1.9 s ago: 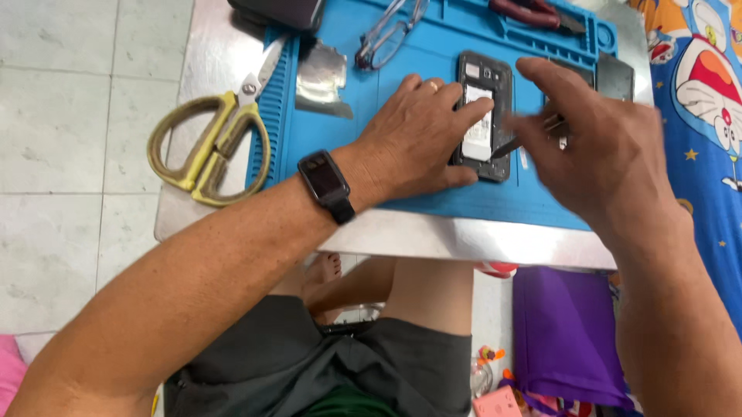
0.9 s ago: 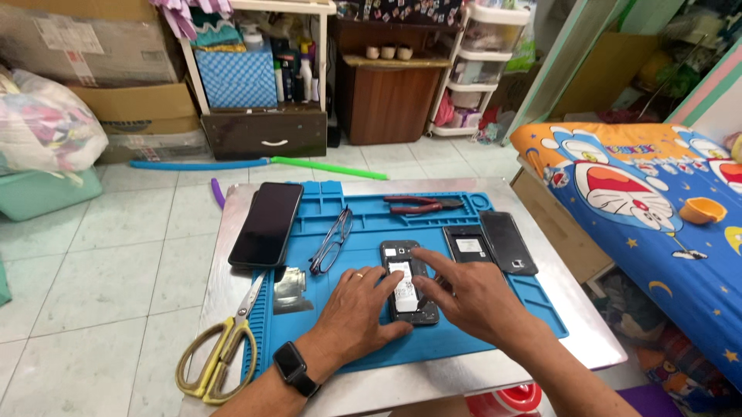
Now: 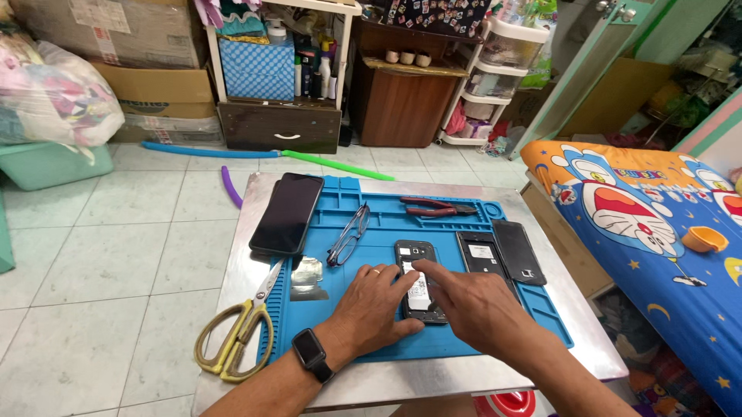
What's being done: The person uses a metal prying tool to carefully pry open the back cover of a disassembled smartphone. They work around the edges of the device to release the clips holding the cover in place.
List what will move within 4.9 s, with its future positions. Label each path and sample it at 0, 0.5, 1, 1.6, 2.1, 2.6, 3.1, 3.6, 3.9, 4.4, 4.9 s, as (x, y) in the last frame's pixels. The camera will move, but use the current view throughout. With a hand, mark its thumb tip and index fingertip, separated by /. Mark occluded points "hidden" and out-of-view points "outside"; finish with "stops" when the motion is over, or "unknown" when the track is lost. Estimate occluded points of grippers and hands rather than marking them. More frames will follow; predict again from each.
thin dark metal prying tool: hidden hidden (438, 301) (441, 296) (444, 292) (440, 290) (442, 286) (445, 290) (451, 293) (458, 298) hidden
right hand: (434, 291)/(416, 264) (435, 298)/(409, 272) (441, 282)/(426, 264) (438, 281)/(430, 261) (454, 288)/(426, 249) (446, 280)/(428, 252) (439, 278)/(434, 240) (438, 265)/(434, 237) (454, 282)/(439, 250) (462, 292)/(459, 255) (446, 299)/(432, 267)

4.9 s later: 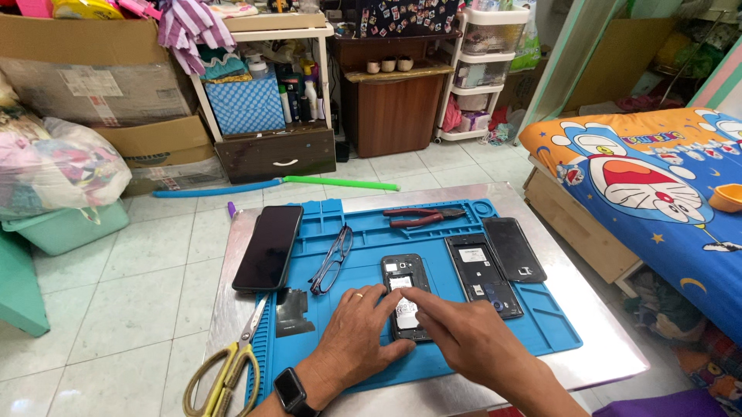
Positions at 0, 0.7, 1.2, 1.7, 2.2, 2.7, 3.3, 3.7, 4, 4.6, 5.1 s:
thin dark metal prying tool: hidden hidden hidden (416, 318) (423, 314) (420, 318) (423, 318) (430, 307) (422, 318) hidden hidden
left hand: (410, 347)/(402, 293) (408, 344)/(404, 299) (408, 346)/(401, 298) (410, 348)/(400, 299) (408, 348)/(400, 296) (410, 348)/(400, 296) (409, 346)/(402, 294) (410, 346)/(401, 294) (413, 355)/(402, 278) (421, 372)/(406, 283) (414, 354)/(404, 292)
right hand: (422, 319)/(402, 288) (399, 307)/(390, 274) (406, 312)/(374, 283) (414, 302)/(389, 276) (416, 288)/(420, 276) (423, 301)/(400, 283) (415, 305)/(402, 278) (420, 310)/(404, 272) (417, 307)/(402, 273) (415, 306)/(394, 283) (415, 300)/(390, 273)

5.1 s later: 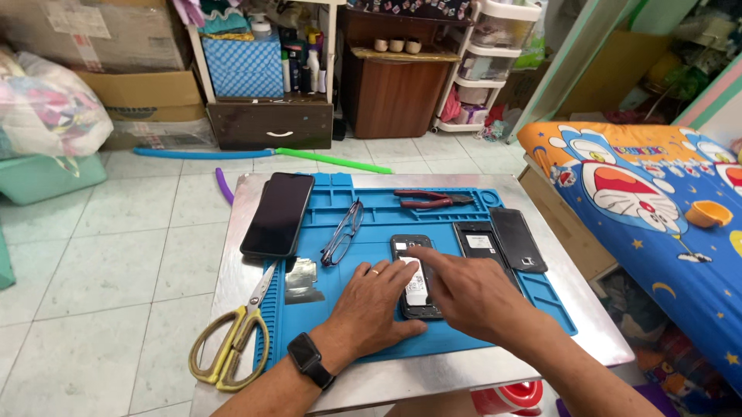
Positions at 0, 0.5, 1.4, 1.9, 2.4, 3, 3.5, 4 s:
left hand: (422, 329)/(416, 269) (421, 322)/(410, 259) (422, 323)/(411, 260) (419, 320)/(410, 258) (427, 311)/(421, 252) (432, 317)/(426, 273) (428, 325)/(420, 263) (425, 326)/(420, 263)
right hand: (432, 276)/(409, 248) (439, 272)/(426, 257) (433, 270)/(424, 246) (436, 266)/(425, 242) (454, 268)/(439, 247) (451, 281)/(439, 251) (453, 278)/(449, 247) (442, 281)/(426, 250)

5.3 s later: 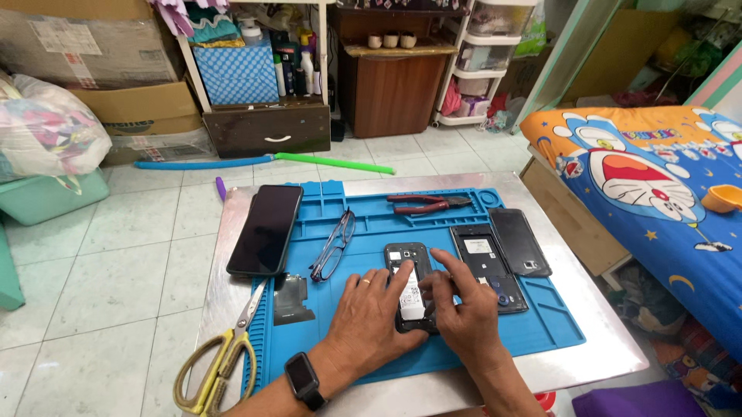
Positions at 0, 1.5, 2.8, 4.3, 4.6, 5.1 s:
thin dark metal prying tool: (431, 306) (446, 289) (450, 280) (437, 306) (447, 312) (433, 329)
left hand: (422, 335)/(409, 266) (420, 331)/(411, 263) (431, 341)/(406, 266) (410, 331)/(403, 274) (410, 331)/(400, 272) (407, 332)/(405, 289)
right hand: (438, 277)/(434, 253) (428, 269)/(424, 240) (438, 268)/(437, 237) (429, 282)/(440, 283) (456, 287)/(447, 280) (442, 300)/(433, 296)

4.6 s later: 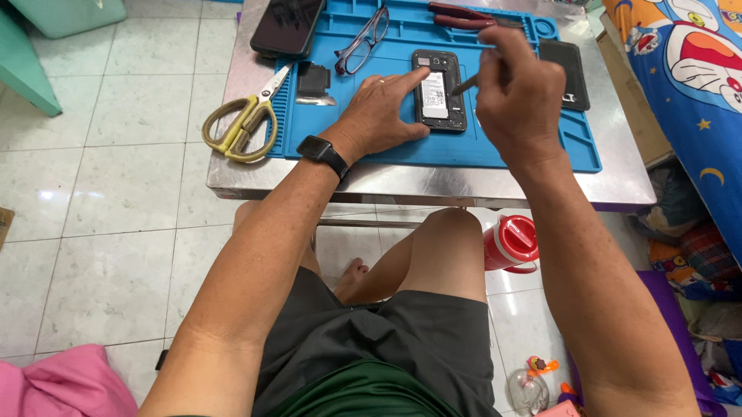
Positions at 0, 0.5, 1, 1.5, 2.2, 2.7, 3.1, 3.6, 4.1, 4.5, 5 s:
thin dark metal prying tool: (471, 82) (452, 98) (448, 99) (430, 101) hidden hidden hidden hidden hidden hidden hidden
left hand: (426, 131)/(427, 68) (422, 131)/(429, 89) (422, 131)/(429, 91) (419, 128)/(431, 94) (425, 131)/(428, 100) (428, 130)/(433, 93) (436, 130)/(442, 100) (436, 131)/(441, 97) (438, 132)/(438, 98) (439, 132)/(433, 95) (444, 135)/(444, 90)
right hand: (487, 50)/(480, 42) (470, 63)/(460, 60) (462, 68)/(449, 62) (435, 50)/(429, 52) (423, 63)/(413, 30) (417, 58)/(418, 36) (434, 75)/(418, 33) (430, 56)/(427, 32) (437, 60)/(430, 34) (442, 62)/(434, 36) (441, 68)/(422, 35)

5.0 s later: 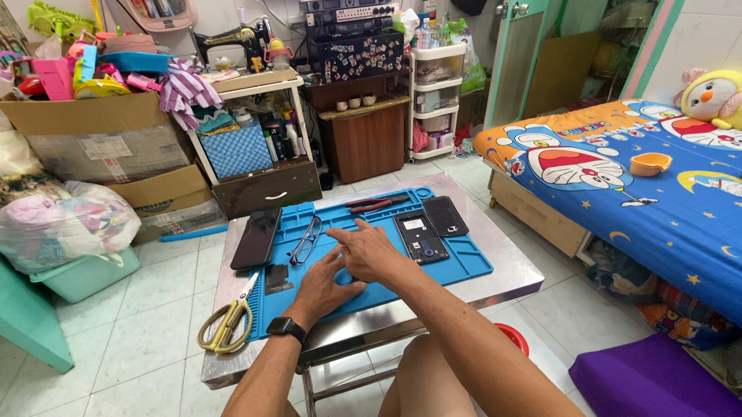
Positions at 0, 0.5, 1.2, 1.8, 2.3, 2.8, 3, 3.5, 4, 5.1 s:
right hand: (346, 247)/(330, 233) (349, 242)/(341, 234) (356, 235)/(363, 237) (354, 247)/(342, 238) (346, 240)/(342, 235) (346, 243)/(341, 239) (347, 243)/(344, 238) (345, 246)/(344, 240) (349, 243)/(343, 236) (341, 248)/(339, 230)

